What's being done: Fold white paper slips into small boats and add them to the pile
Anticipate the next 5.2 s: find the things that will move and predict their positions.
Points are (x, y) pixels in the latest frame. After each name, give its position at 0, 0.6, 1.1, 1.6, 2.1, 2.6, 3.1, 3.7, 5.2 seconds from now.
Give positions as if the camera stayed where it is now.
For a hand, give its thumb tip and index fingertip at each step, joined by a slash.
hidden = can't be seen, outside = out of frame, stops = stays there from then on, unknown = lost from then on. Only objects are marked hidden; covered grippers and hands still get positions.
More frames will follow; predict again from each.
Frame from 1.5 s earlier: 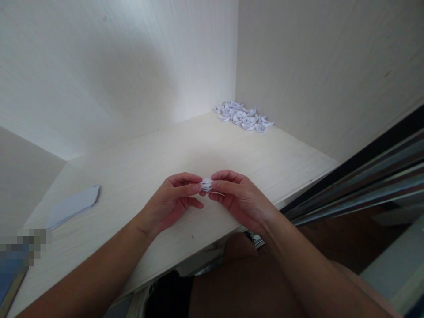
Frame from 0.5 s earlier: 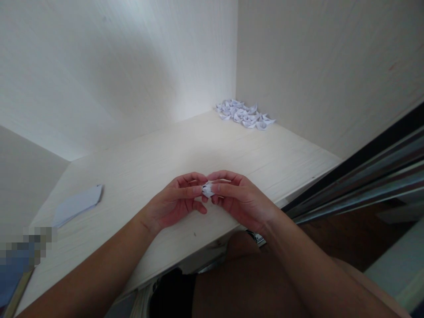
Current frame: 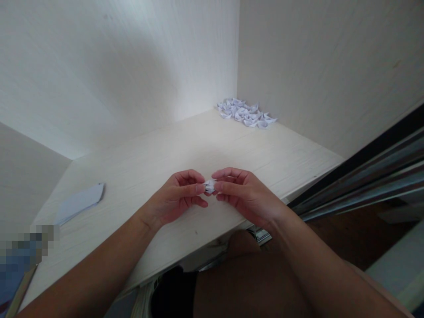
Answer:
right hand: (212, 184)/(213, 177) (215, 186)/(214, 178) (212, 189)/(214, 182) (210, 186)/(212, 180) (208, 190)/(209, 185) (205, 189)/(208, 184) (208, 185)/(208, 180) (208, 186)/(207, 182) (212, 187)/(210, 184)

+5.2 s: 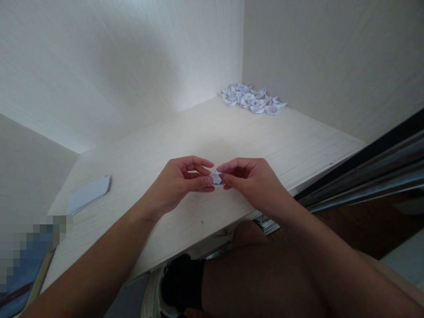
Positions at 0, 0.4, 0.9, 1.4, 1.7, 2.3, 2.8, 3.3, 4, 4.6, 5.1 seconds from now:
small white folded paper boat: (216, 178) (216, 179) (214, 180) (214, 176) (213, 177) (215, 173) (223, 170) (226, 181) (216, 175) stops
left hand: (215, 181)/(213, 167) (216, 181)/(214, 168) (220, 181)/(213, 171) (217, 176)/(210, 166) (219, 177)/(210, 169) (220, 173)/(211, 164) (220, 179)/(223, 179) (216, 181)/(220, 186) (222, 183)/(218, 176) (219, 187)/(216, 179) (221, 185)/(215, 177)
right hand: (217, 176)/(216, 173) (217, 176)/(214, 174) (215, 177)/(213, 174) (217, 174)/(215, 170) (217, 174)/(214, 173) (217, 170)/(218, 168) (224, 169)/(221, 158) (230, 178)/(227, 179) (221, 178)/(216, 178) (218, 178)/(216, 180) (218, 179)/(218, 181)

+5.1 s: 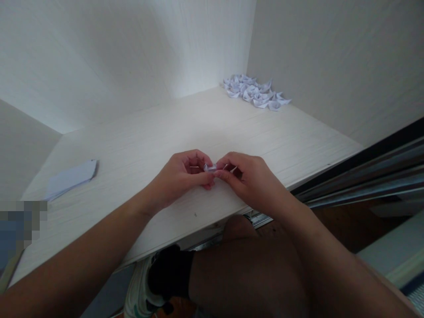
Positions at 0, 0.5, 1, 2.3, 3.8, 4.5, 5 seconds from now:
small white folded paper boat: (211, 169) (216, 171) (213, 163) (219, 157) (218, 164) (221, 154) (217, 157)
left hand: (219, 178)/(213, 169) (215, 172)/(210, 169) (216, 170)/(212, 162) (222, 172)/(218, 162) (223, 179)/(219, 175) (218, 168)/(218, 166) (216, 165)/(217, 171)
right hand: (216, 172)/(216, 173) (223, 173)/(223, 177) (222, 167)/(218, 167) (216, 163)/(222, 162) (224, 166)/(224, 155) (228, 157)/(229, 147) (217, 159)/(223, 156)

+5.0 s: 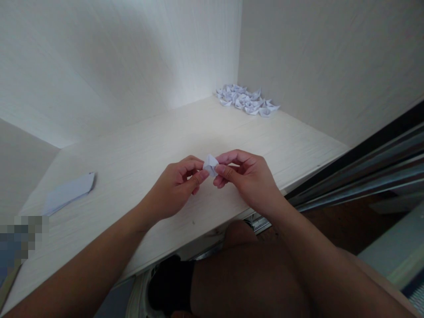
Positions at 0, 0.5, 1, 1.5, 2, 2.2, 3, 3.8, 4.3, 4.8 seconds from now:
small white folded paper boat: (211, 165) (211, 168) (211, 170) (211, 170) (213, 168) (212, 169) (213, 166) (212, 166) (215, 172) (214, 175)
left hand: (210, 172)/(212, 178) (212, 175)/(210, 181) (214, 177)/(211, 180) (210, 169)/(210, 174) (212, 168)/(212, 171) (212, 172)/(213, 173) (215, 173)/(213, 171) (214, 176)/(207, 159) (208, 180)/(209, 165) (205, 182)/(209, 166)
right hand: (210, 167)/(217, 164) (209, 168)/(216, 167) (208, 171)/(217, 170) (211, 172)/(216, 170) (215, 166)/(218, 171) (216, 167)/(217, 172) (215, 158)/(217, 167) (216, 163)/(214, 159) (223, 156)/(219, 170) (223, 176)/(222, 176)

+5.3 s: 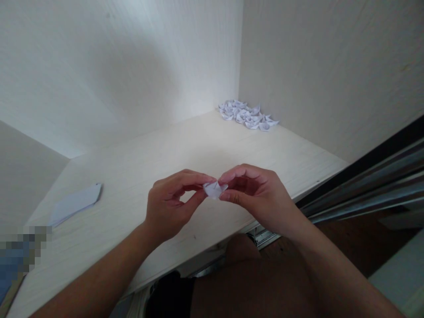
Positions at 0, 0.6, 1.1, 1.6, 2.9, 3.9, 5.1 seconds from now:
small white folded paper boat: (214, 189) (211, 188) (214, 185) (211, 182) (213, 182) (213, 180) (213, 186)
left hand: (209, 192)/(214, 182) (211, 193)/(212, 187) (208, 186)/(214, 188) (204, 184)/(207, 187) (212, 188)/(208, 187) (210, 185)/(211, 185) (205, 187)/(206, 192)
right hand: (216, 196)/(220, 185) (214, 193)/(211, 194) (220, 185)/(214, 191) (221, 184)/(215, 185) (221, 185)/(217, 187) (225, 182)/(218, 189) (219, 186)/(220, 190)

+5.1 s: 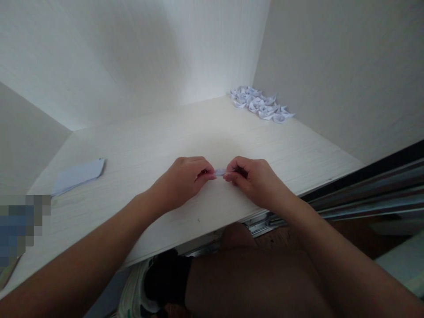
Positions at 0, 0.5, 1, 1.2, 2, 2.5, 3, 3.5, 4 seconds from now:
small white folded paper boat: (221, 173) (214, 196) (224, 190) (224, 196) (226, 173) (220, 175) (225, 170) (226, 164) (229, 182)
left hand: (212, 173)/(212, 178) (208, 193)/(207, 201) (218, 195)/(214, 198) (217, 201)/(212, 201) (221, 182)/(222, 177) (229, 179)/(232, 173) (227, 175)/(223, 165) (225, 170)/(221, 165) (227, 186)/(222, 189)
right hand: (227, 174)/(228, 178) (224, 190)/(232, 199) (229, 191)/(237, 193) (229, 195)/(240, 198) (235, 173)/(227, 177) (232, 177)/(228, 180) (225, 174)/(235, 168) (228, 166)/(234, 168) (228, 184)/(238, 185)

